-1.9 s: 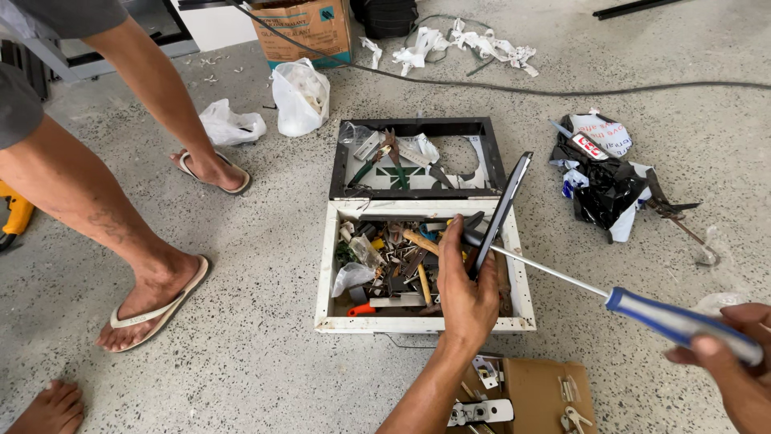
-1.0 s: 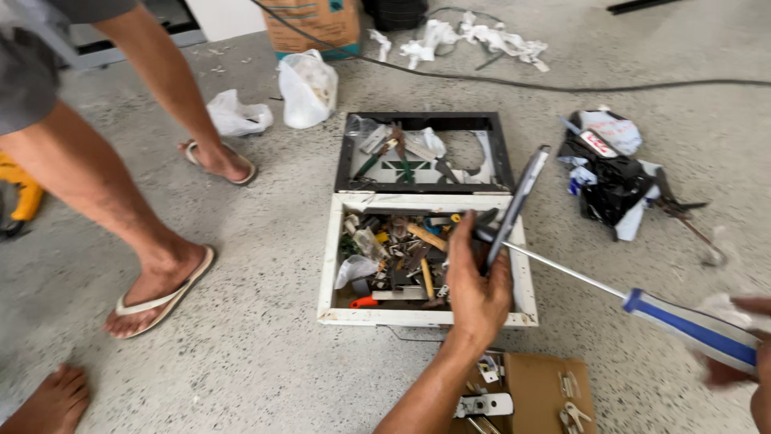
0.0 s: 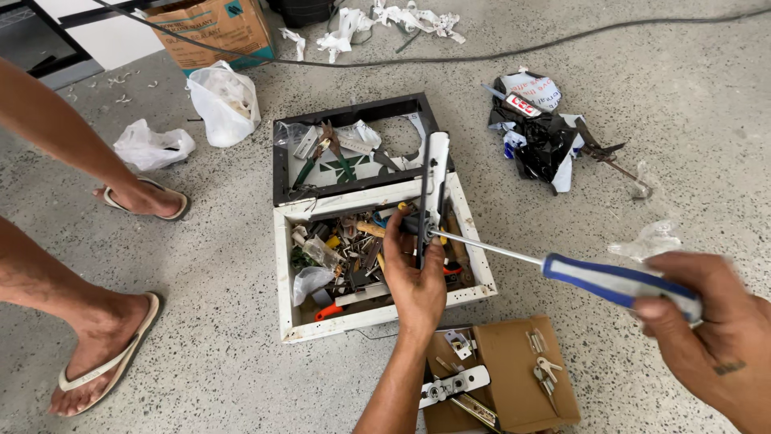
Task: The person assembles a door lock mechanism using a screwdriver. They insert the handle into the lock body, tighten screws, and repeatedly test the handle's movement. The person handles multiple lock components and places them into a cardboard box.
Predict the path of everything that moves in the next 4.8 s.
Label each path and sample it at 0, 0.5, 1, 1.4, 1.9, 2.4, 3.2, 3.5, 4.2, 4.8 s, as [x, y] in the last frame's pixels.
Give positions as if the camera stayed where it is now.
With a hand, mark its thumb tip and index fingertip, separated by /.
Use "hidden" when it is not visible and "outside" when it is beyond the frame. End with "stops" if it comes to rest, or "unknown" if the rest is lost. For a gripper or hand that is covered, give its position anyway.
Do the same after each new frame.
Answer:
black lever door handle with keyhole plate: [432, 201] [440, 201] [443, 211] [440, 215] [447, 193] [489, 178] [455, 182] [428, 209] [386, 233] [390, 264]
blue and grey screwdriver: [560, 268] [562, 268] [544, 282] [538, 288] [579, 254] [599, 235] [580, 243] [557, 267] [522, 295] [514, 320]
left hand: [434, 244]/[400, 211] [438, 245]/[403, 212] [443, 254]/[416, 222] [440, 256]/[415, 225] [445, 237]/[410, 206] [463, 231]/[427, 199] [423, 219]/[408, 196] [396, 219]/[390, 208] [363, 234]/[368, 220] [351, 241]/[359, 217]
right hand: [634, 296]/[664, 249] [651, 317]/[683, 246] [609, 345]/[644, 293] [596, 345]/[621, 292] [657, 275]/[676, 246] [682, 228]/[645, 227] [625, 274]/[644, 243] [599, 299]/[614, 276] [586, 326]/[582, 307] [562, 355]/[582, 313]

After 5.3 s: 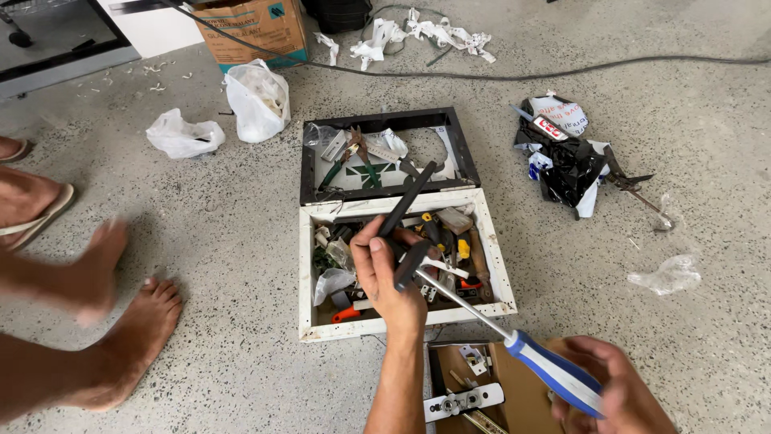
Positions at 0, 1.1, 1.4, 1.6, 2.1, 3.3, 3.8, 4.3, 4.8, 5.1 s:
black lever door handle with keyhole plate: [411, 259] [451, 258] [457, 257] [469, 248] [492, 285] [552, 243] [553, 225] [552, 227] [562, 232] [550, 226]
blue and grey screwdriver: [518, 344] [526, 358] [529, 352] [535, 341] [541, 346] [567, 335] [579, 332] [581, 334] [588, 340] [593, 334]
left hand: [374, 243]/[383, 224] [401, 238]/[406, 224] [411, 233]/[419, 219] [416, 235]/[417, 225] [413, 257]/[445, 225] [526, 282]/[491, 199] [533, 263]/[484, 199] [532, 264]/[487, 205] [543, 269]/[490, 212] [528, 262]/[476, 209]
right hand: [586, 385]/[588, 350] [554, 385]/[557, 357] [535, 365]/[525, 343] [533, 350]/[527, 330] [537, 367]/[554, 339] [557, 349]/[553, 318] [580, 344]/[579, 321] [598, 342]/[585, 327] [577, 355]/[596, 332] [589, 358]/[595, 321]

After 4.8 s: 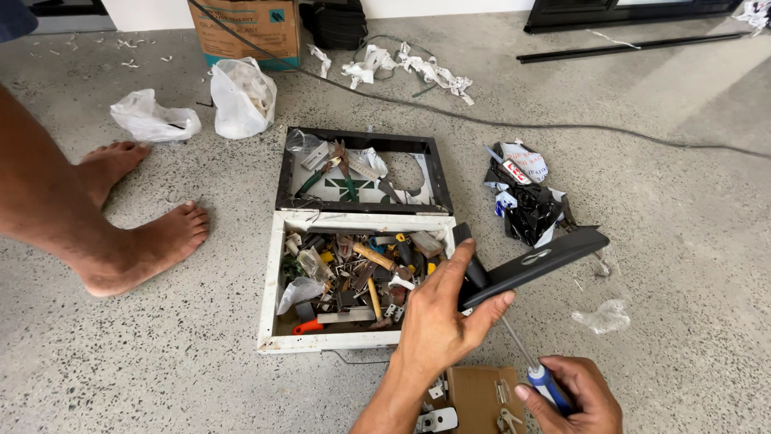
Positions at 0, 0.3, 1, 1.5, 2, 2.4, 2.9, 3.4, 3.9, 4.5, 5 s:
black lever door handle with keyhole plate: [530, 266] [519, 260] [496, 276] [555, 350] [528, 356] [516, 360] [456, 284] [431, 292] [449, 316] [473, 329] [465, 315]
blue and grey screwdriver: [536, 373] [542, 366] [540, 371] [592, 384] [568, 378] [552, 377] [566, 386] [535, 428] [538, 407] [545, 425] [544, 403]
left hand: [511, 299]/[467, 240] [497, 291]/[453, 236] [443, 287]/[464, 267] [541, 382]/[533, 342] [512, 374]/[500, 355] [504, 380]/[493, 358] [428, 275]/[443, 269] [396, 271]/[412, 277] [433, 327]/[437, 310] [455, 350]/[462, 324] [453, 334]/[456, 309]
right hand: [525, 386]/[544, 365] [537, 389]/[544, 354] [502, 381]/[524, 336] [563, 376]/[542, 346] [535, 374]/[516, 361] [525, 370]/[504, 368] outside/[564, 368] outside/[535, 397] outside/[540, 395] outside/[532, 395] [552, 412]/[544, 384]

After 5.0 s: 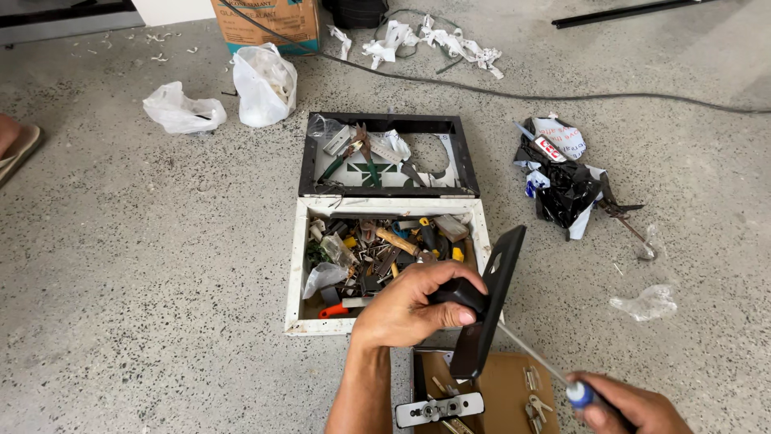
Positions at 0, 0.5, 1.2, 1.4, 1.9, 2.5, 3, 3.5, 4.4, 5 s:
black lever door handle with keyhole plate: [489, 301] [494, 311] [480, 305] [478, 312] [475, 323] [443, 256] [561, 332] [560, 336] [581, 339] [542, 325]
blue and grey screwdriver: [576, 391] [572, 416] [549, 405] [536, 423] outside [570, 400] [590, 369] [578, 368] [596, 373] [569, 379]
left hand: [477, 320]/[480, 295] [477, 332]/[485, 307] [484, 291]/[469, 295] [483, 298]/[466, 300] [470, 312]/[455, 311] [433, 249]/[435, 254] [525, 387]/[520, 334] [515, 362]/[511, 337] [542, 372]/[536, 327] [487, 326]/[517, 359]
right hand: [584, 400]/[576, 371] [578, 417]/[562, 409] [524, 415]/[542, 392] outside/[523, 420] outside [546, 419]/[555, 414] [530, 409]/[533, 351] [514, 404]/[531, 333] [542, 410]/[555, 337] [498, 397]/[546, 342]

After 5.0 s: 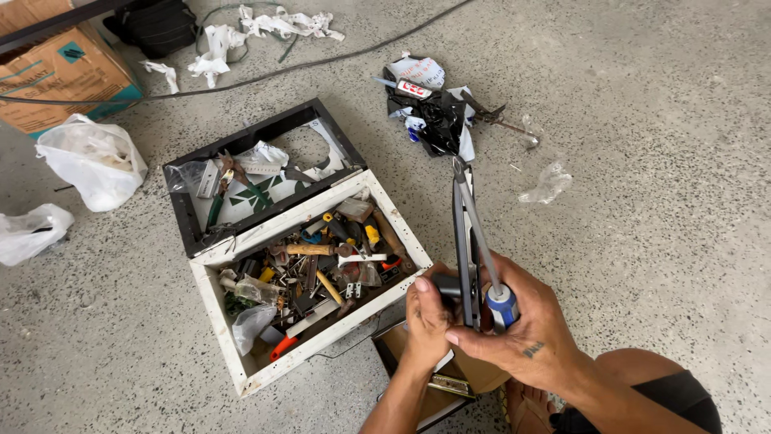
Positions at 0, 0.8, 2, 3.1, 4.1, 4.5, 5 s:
black lever door handle with keyhole plate: [463, 256] [463, 265] [474, 267] [460, 262] [497, 309] [486, 274] [480, 256]
blue and grey screwdriver: [499, 292] [494, 289] [509, 293] [559, 296] [574, 296] stops
black lever door handle with silver-backed plate: [442, 360] [442, 360] [442, 360] [442, 360] [431, 384] [417, 327] [439, 274]
left hand: [418, 283]/[463, 293] [372, 274]/[411, 245] [420, 320]/[440, 263] [465, 310]/[442, 286] [417, 402]/[415, 379] [439, 346]/[424, 326] [454, 314]/[432, 275]
right hand: [452, 339]/[468, 270] [446, 331]/[460, 263] [465, 343]/[464, 272] [542, 303]/[546, 281] [508, 300]/[482, 301] [511, 261]/[475, 264] [504, 260]/[473, 236]

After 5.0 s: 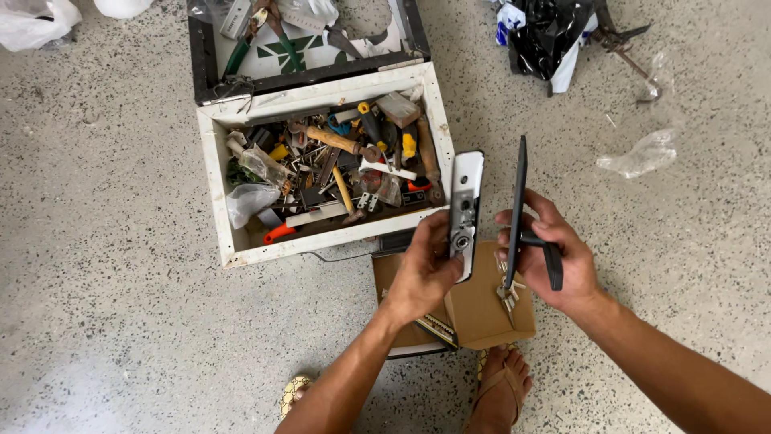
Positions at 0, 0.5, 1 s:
black lever door handle with silver-backed plate: [464, 217] [475, 211] [485, 208]
left hand: [462, 263]/[455, 214] [470, 271]/[463, 211] [485, 275]/[471, 208]
right hand: [543, 227]/[519, 188] [522, 236]/[513, 193] [529, 235]/[511, 192]

